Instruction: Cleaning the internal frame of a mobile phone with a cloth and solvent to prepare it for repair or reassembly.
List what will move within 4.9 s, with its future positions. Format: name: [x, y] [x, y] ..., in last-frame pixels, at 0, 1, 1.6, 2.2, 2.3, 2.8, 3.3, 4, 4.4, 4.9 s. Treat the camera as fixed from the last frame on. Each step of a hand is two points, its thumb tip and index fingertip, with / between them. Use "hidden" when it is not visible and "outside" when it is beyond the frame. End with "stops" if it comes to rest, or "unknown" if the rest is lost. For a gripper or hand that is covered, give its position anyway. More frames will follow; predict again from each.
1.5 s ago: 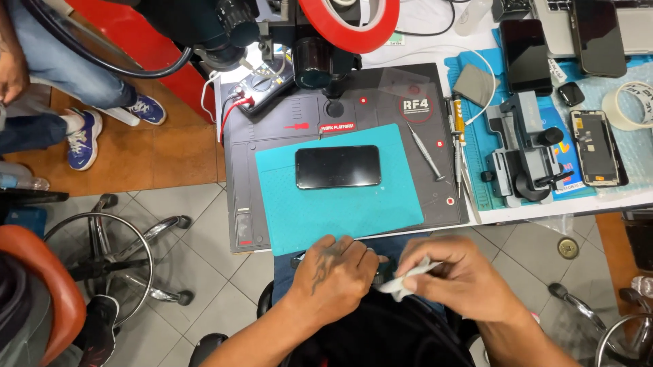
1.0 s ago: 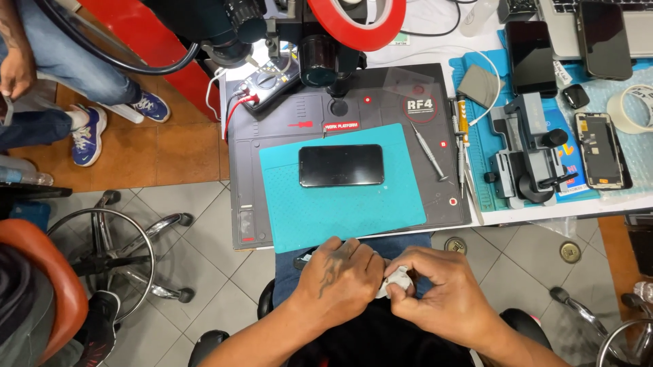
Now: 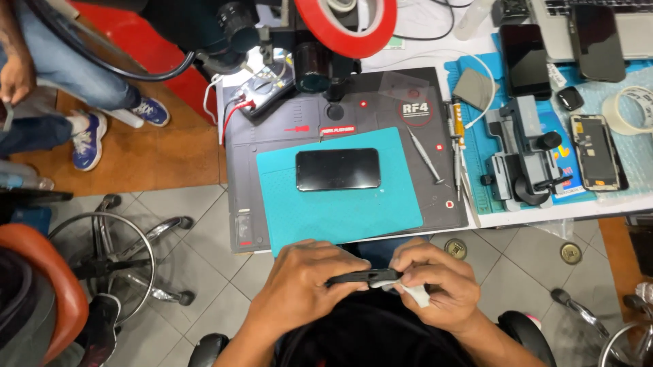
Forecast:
black phone case with handwritten label: [362, 276] [356, 294] [348, 287] [336, 279] [334, 272] stops
white cleaning cloth: [412, 292] [396, 304] [416, 292] [392, 300] [387, 302] [383, 307] [377, 294] [374, 300] [375, 293] [376, 289]
left hand: [371, 288]/[368, 269] [366, 292]/[362, 285] [335, 280]/[340, 277] [344, 278]/[329, 261] [341, 270]/[317, 239] [326, 245]/[304, 211] [345, 249]/[324, 224] [332, 244]/[317, 221] stops
right hand: [394, 284]/[404, 279] [377, 296]/[378, 295] [418, 282]/[421, 279] [375, 290]/[378, 286] [378, 296]/[376, 288] [374, 298]/[376, 287] [370, 285]/[374, 279] [365, 297]/[371, 295] [369, 291]/[377, 290] [365, 289]/[376, 284]

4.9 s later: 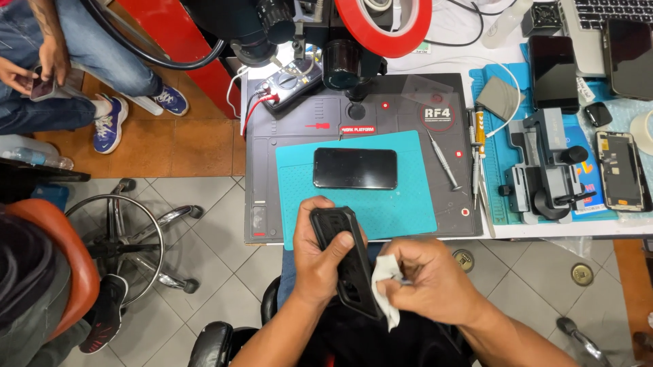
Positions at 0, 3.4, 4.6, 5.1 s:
black phone case with handwritten label: [349, 263] [335, 229] [349, 259] [355, 264]
white cleaning cloth: [387, 286] [396, 231] [378, 230] [378, 230]
left hand: [349, 233]/[331, 211] [344, 221]/[320, 193] [353, 235]/[348, 210] [362, 242]/[358, 217]
right hand: [375, 285]/[388, 281] [395, 234]/[390, 224] [376, 223]/[369, 216] [371, 230]/[384, 236]

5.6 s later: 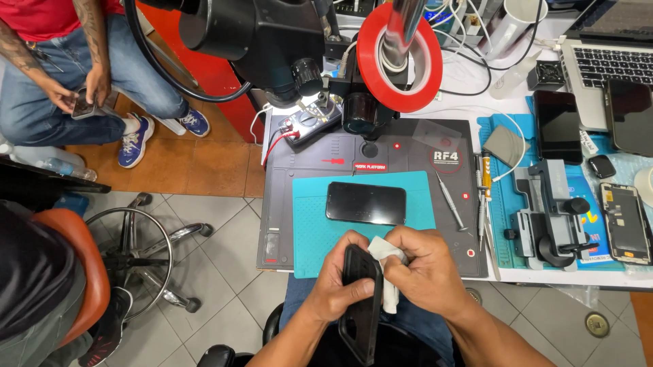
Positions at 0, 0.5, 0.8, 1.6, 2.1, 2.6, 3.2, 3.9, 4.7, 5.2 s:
black phone case with handwritten label: [361, 303] [361, 301] [363, 302] [362, 303] [361, 296] [356, 291] [353, 299] [365, 293] [366, 290] [375, 290]
white cleaning cloth: [388, 267] [403, 268] [392, 268] [405, 269] [392, 298] [385, 303] [405, 283] [415, 289] [391, 294] [390, 297]
left hand: [374, 282]/[367, 257] [369, 279]/[374, 256] [375, 281]/[372, 256] [372, 285]/[373, 261] [370, 325]/[377, 267] [348, 310]/[380, 268] [329, 262]/[378, 218] [382, 305]/[371, 239] [382, 306]/[381, 230] [383, 306]/[386, 228]
right hand: [388, 259]/[386, 266] [399, 257]/[392, 256] [384, 270]/[388, 269] [400, 258]/[395, 260] [379, 300]/[379, 287] [382, 301]/[379, 291] [409, 280]/[407, 270] [409, 289]/[408, 278] [386, 294]/[373, 285] [385, 299]/[378, 295]

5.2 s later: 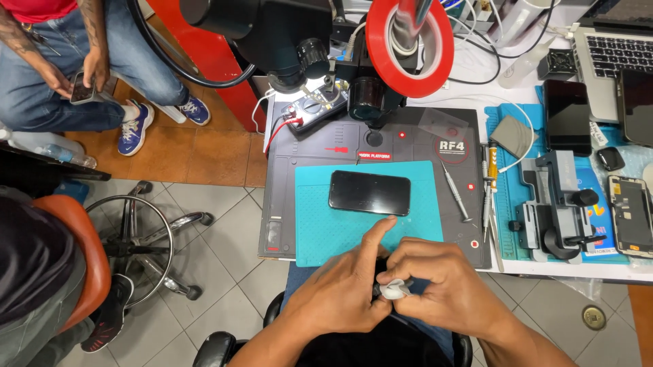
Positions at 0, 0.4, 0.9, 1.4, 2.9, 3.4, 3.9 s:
black phone case with handwritten label: [379, 281] [383, 283] [386, 271] [387, 272] [383, 265] [384, 275] [384, 274]
white cleaning cloth: [394, 288] [393, 278] [403, 284] [395, 283] [426, 265] [403, 267] [400, 256]
left hand: [387, 297]/[391, 219] [388, 294]/[396, 216] [397, 294]/[394, 211] [394, 292]/[401, 215] [395, 290]/[394, 221] [402, 288]/[394, 250] [400, 273]/[390, 250]
right hand: [389, 290]/[383, 286] [398, 284]/[385, 278] [398, 283]/[386, 272] [397, 286]/[391, 283] [421, 265]/[418, 267] [401, 266]/[399, 254] [405, 256]/[396, 251]

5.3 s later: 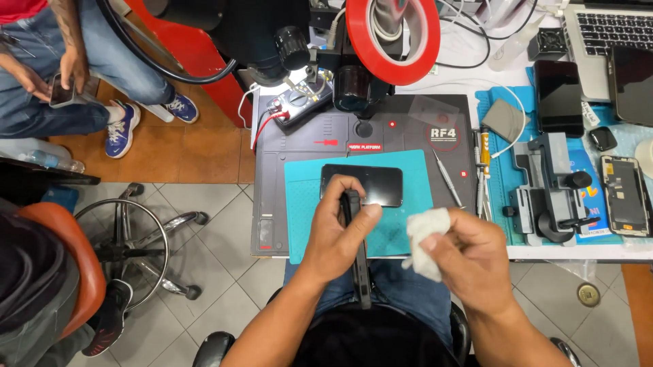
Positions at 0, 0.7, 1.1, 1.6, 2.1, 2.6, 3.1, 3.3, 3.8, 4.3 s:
black phone case with handwritten label: [358, 250] [361, 245] [348, 235] [352, 239] [358, 238] [349, 224] [342, 228] [342, 224] [358, 249] [355, 232]
white cleaning cloth: [426, 239] [384, 278] [396, 280] [377, 282] [385, 265] [377, 269] [460, 245] [443, 267] [403, 309] [405, 299]
left hand: [377, 207]/[364, 201] [367, 196]/[359, 191] [347, 186]/[343, 185] [353, 188]/[341, 182] [358, 190]/[344, 181] [338, 180]/[331, 176] [310, 177]/[322, 181] [297, 172]/[322, 180] [314, 194]/[355, 198] [320, 200]/[398, 201]
right hand: [421, 239]/[412, 228] [382, 281]/[389, 287] [392, 279]/[393, 283] [373, 279]/[380, 282] [380, 267]/[385, 266] [372, 270]/[384, 269] [452, 252]/[456, 245] [439, 276]/[442, 258] [387, 291]/[398, 281] [402, 282]/[401, 280]

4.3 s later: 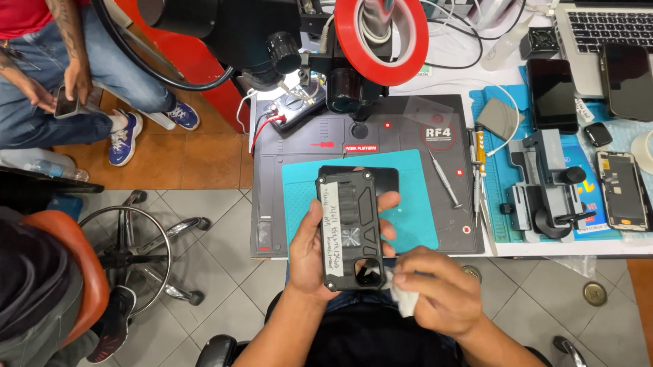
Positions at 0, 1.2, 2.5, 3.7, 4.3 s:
black phone case with handwritten label: [351, 230] [351, 234] [360, 242] [345, 246] [343, 247]
white cleaning cloth: [402, 296] [385, 277] [378, 282] [386, 271] [385, 271]
left hand: [317, 200]/[393, 199] [314, 211]/[378, 206] [336, 230]/[367, 191] [311, 256]/[372, 222] [309, 258]/[370, 227]
right hand: [399, 279]/[398, 277] [382, 285]/[383, 289] [376, 282]/[375, 283] [383, 268]/[398, 275] [374, 272]/[393, 250]

